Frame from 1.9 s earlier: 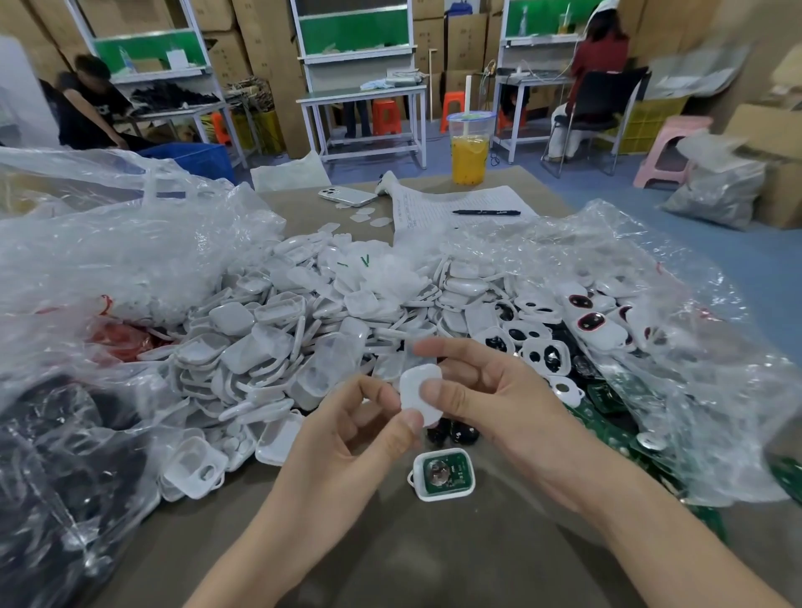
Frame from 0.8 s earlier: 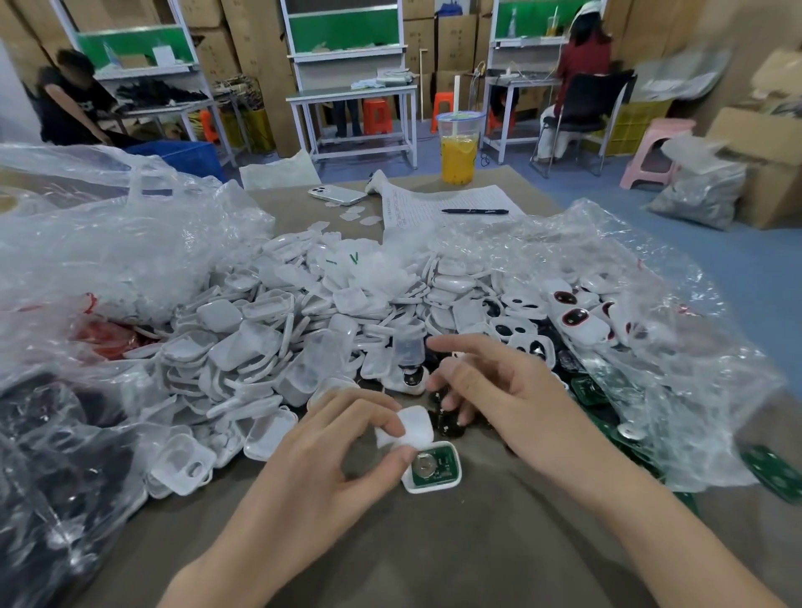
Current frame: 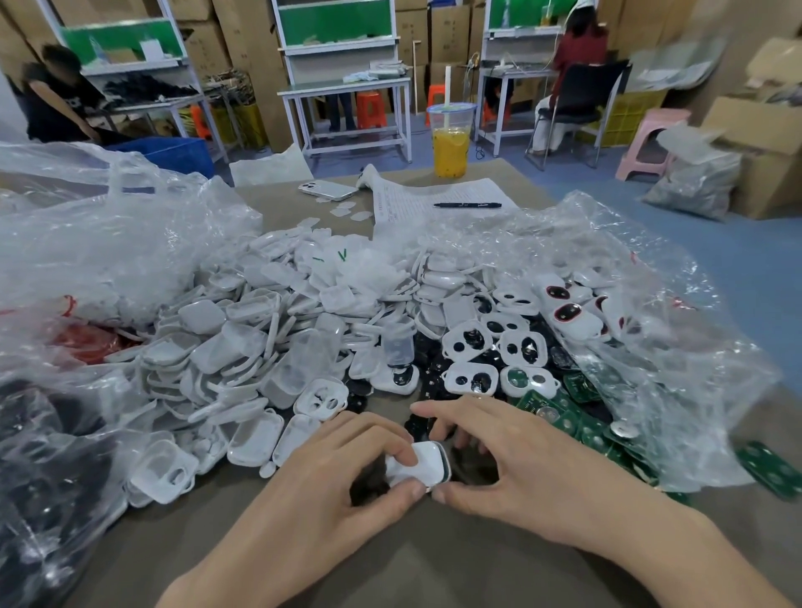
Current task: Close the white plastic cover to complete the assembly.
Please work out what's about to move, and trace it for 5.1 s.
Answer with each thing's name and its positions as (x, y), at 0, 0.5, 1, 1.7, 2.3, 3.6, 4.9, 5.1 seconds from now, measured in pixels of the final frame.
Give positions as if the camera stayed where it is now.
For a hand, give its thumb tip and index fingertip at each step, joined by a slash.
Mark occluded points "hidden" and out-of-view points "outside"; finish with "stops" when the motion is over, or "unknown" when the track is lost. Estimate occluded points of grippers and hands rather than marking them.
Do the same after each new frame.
left hand: (423, 489)/(414, 470) (429, 493)/(425, 478) (431, 490)/(421, 486) (432, 487)/(420, 481) (432, 487)/(420, 481) (429, 489)/(415, 490) (430, 475)/(425, 452) (414, 460)/(417, 430)
right hand: (426, 494)/(407, 402) (427, 494)/(408, 403) (427, 487)/(409, 435) (426, 477)/(411, 442) (425, 482)/(413, 449) (426, 478)/(416, 449) (423, 464)/(407, 424) (424, 470)/(409, 429)

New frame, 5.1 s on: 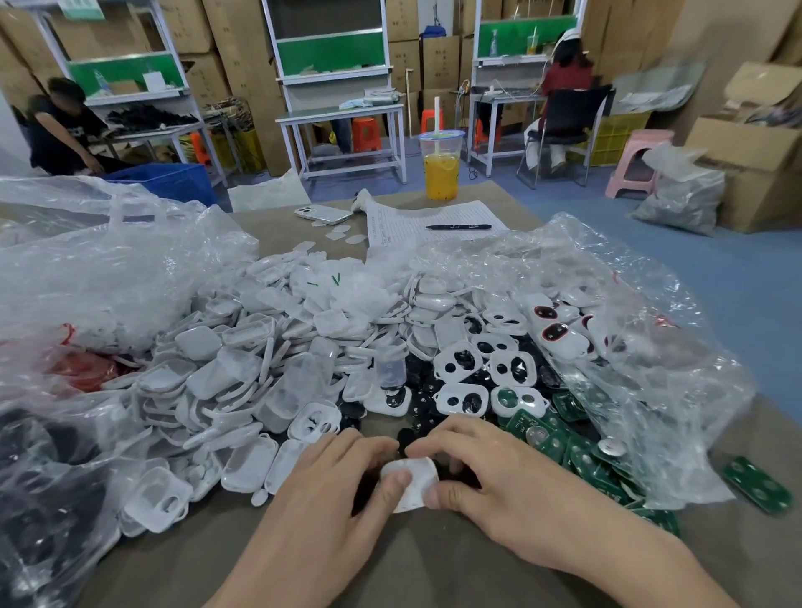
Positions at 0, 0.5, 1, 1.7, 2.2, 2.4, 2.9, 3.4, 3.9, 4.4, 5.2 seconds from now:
white plastic cover: (411, 483) (406, 469) (407, 471) (402, 456) (388, 429) (396, 433) (394, 440) (392, 434) (394, 421) (400, 400) (413, 404)
white shell with circuit board: (411, 485) (406, 469) (407, 474) (402, 459) (388, 433) (396, 437) (394, 444) (392, 437) (393, 423) (399, 403) (414, 406)
left hand: (404, 482)/(409, 452) (411, 479)/(408, 459) (406, 480)/(401, 465) (381, 430)/(395, 425) (387, 448)/(388, 420) (394, 450)/(395, 423) (399, 450)/(398, 438) (393, 447)/(396, 425) (392, 442)/(384, 399) (405, 400)/(409, 386) (386, 383)/(434, 400)
right hand: (416, 492)/(401, 451) (412, 474)/(405, 447) (412, 475)/(405, 454) (414, 447)/(400, 423) (410, 440)/(398, 415) (414, 436)/(405, 421) (419, 435)/(406, 426) (415, 432)/(406, 425) (411, 435)/(405, 396) (412, 410)/(412, 384) (438, 388)/(420, 373)

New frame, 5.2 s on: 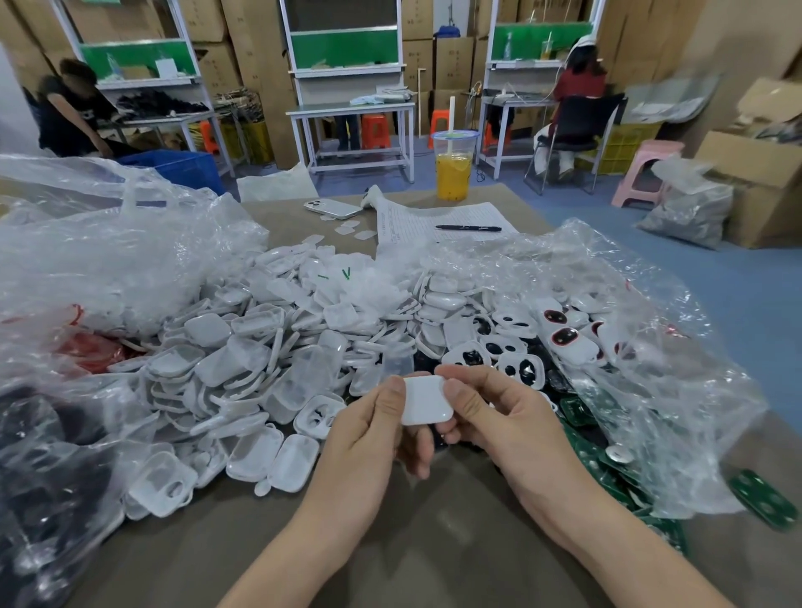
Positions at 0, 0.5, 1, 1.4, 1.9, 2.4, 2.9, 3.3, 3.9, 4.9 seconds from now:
white shell with circuit board: (425, 402) (429, 391) (436, 409) (437, 410) (437, 416) (435, 404) (429, 407) (434, 401) (479, 247) (441, 371)
left hand: (398, 378)/(445, 397) (439, 414)/(445, 371) (425, 399)/(419, 399) (429, 402)/(443, 390) (430, 407)/(429, 416) (437, 420)/(450, 392) (425, 422)/(445, 389) (434, 418)/(449, 387) (473, 251)/(479, 255) (433, 365)/(450, 356)
right hand: (450, 386)/(432, 370) (460, 385)/(443, 358) (445, 392)/(442, 363) (446, 396)/(441, 360) (445, 407)/(442, 361) (449, 393)/(450, 355) (442, 402)/(435, 370) (443, 391)/(436, 368) (510, 270)/(503, 253) (446, 367)/(435, 348)

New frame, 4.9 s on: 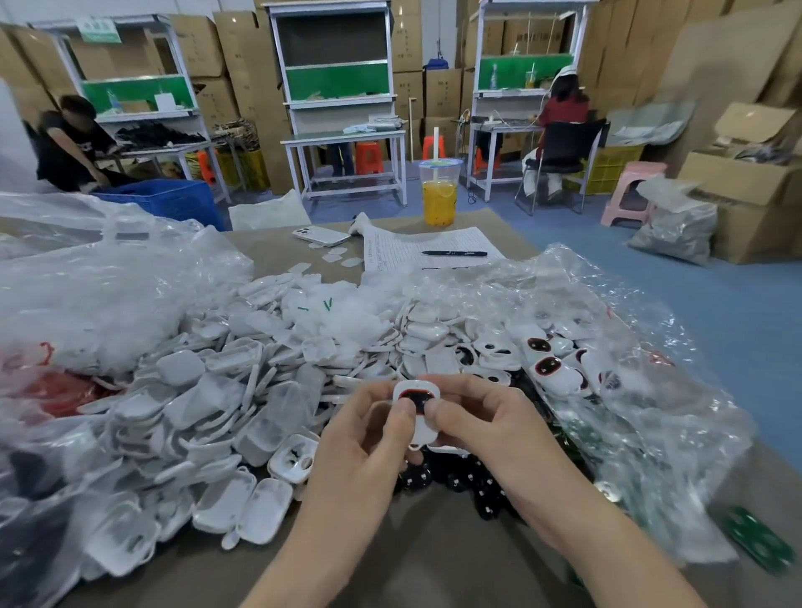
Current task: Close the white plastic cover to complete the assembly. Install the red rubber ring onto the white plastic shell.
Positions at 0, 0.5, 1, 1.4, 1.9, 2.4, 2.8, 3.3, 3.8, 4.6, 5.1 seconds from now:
white shell with circuit board: (417, 410) (410, 415) (402, 416) (409, 417) (497, 370) (559, 289) (522, 308) (510, 281) (563, 316) hidden hidden
clear plastic bag of assembled remotes: (627, 382) (627, 382) (627, 382) (627, 382) (631, 386) (652, 369) (652, 366) (646, 356) (658, 357) (585, 394) (585, 394)
left hand: (407, 405)/(424, 394) (402, 403)/(412, 406) (405, 411)/(417, 406) (410, 409)/(422, 399) (495, 370)/(511, 378) (548, 283)/(558, 299) (497, 300)/(496, 281) (535, 296)/(523, 285) (581, 326)/(578, 301) (371, 462)/(363, 426) (375, 440)/(357, 426)
right hand: (422, 405)/(411, 385) (418, 408)/(405, 385) (413, 410)/(400, 389) (483, 344)/(465, 325) (631, 366)/(616, 337) (633, 316)/(617, 298) (605, 347)/(592, 374) (607, 345)/(598, 344) (634, 315)/(619, 310) (418, 401)/(418, 369) (420, 417)/(414, 388)

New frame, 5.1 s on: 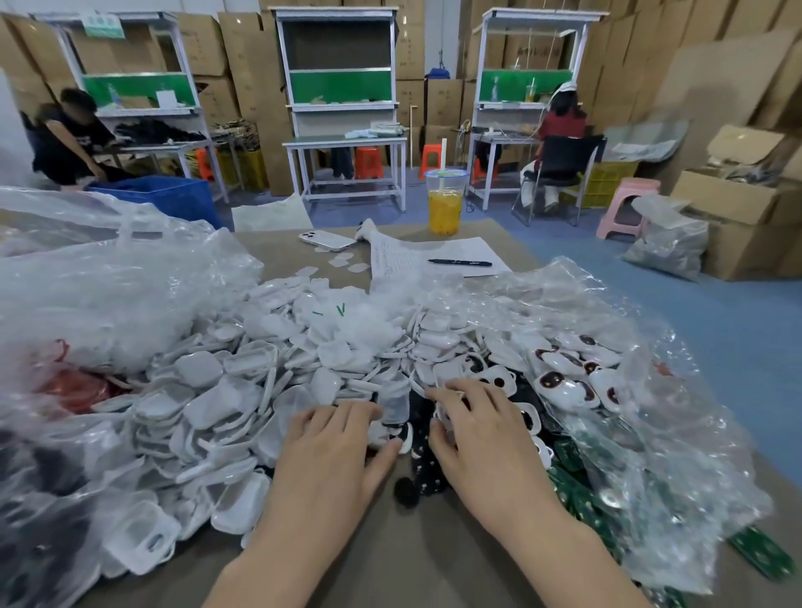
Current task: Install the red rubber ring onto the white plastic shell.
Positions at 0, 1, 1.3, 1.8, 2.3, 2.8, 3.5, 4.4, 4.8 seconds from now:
white plastic shell with holes: (393, 436) (389, 447) (405, 423) (399, 424) (388, 428) (389, 428) (385, 430) (408, 421) (394, 430)
left hand: (393, 445)/(372, 431) (381, 429)/(383, 439) (412, 445)/(405, 429) (402, 447)/(403, 411) (68, 370)/(60, 380) (58, 373)/(57, 363) (34, 349)/(25, 330) (368, 404)/(382, 412) (366, 412)/(368, 416)
right hand: (434, 424)/(428, 396) (399, 432)/(397, 428) (406, 401)/(389, 395) (406, 396)/(371, 398) (374, 419)/(359, 410) (375, 423)/(361, 412) (371, 426)/(356, 417) (395, 412)/(392, 376) (384, 423)/(374, 387)

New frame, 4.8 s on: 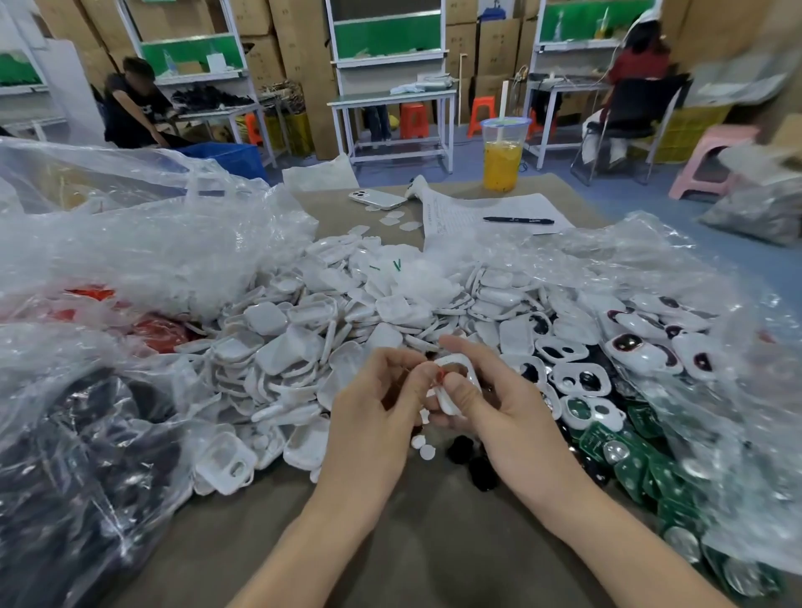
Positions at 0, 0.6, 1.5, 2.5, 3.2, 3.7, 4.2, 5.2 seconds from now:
white plastic shell with holes: (456, 382) (463, 383) (463, 397) (462, 403) (446, 375) (440, 383) (440, 387) (450, 377)
left hand: (429, 363)/(431, 367) (425, 363)/(439, 370) (433, 372)/(443, 366) (451, 377)/(465, 370) (431, 367)/(433, 359) (427, 370)/(432, 370) (422, 374)/(431, 377) (430, 364)/(439, 358)
right hand: (446, 375)/(437, 339) (439, 373)/(434, 342) (445, 374)/(431, 367) (453, 374)/(427, 368) (452, 376)/(440, 354) (442, 382)/(430, 363) (440, 386)/(427, 369) (452, 373)/(437, 358)

